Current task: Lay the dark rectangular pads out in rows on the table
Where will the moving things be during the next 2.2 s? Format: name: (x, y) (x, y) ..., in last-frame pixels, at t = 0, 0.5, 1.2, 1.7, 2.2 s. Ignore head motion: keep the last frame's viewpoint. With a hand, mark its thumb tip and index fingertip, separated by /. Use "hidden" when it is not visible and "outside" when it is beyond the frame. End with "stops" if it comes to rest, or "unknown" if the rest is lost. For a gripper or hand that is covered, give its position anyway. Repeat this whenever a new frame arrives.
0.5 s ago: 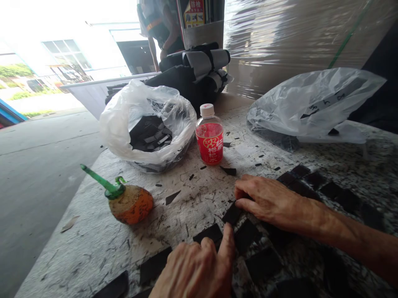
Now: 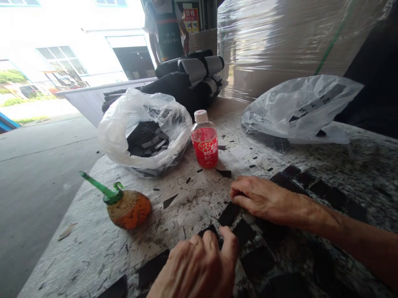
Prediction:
right hand: (236, 199)/(237, 206) (245, 191)/(236, 192) (254, 290)/(238, 296) unknown

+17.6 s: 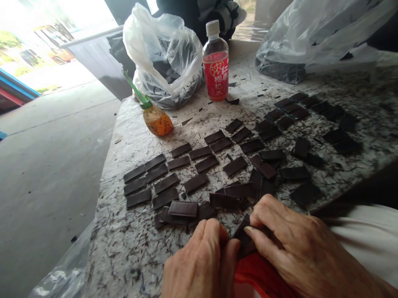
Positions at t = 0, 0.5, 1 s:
right hand: (256, 224)/(256, 236) (256, 221)/(257, 232) (269, 211)/(260, 218)

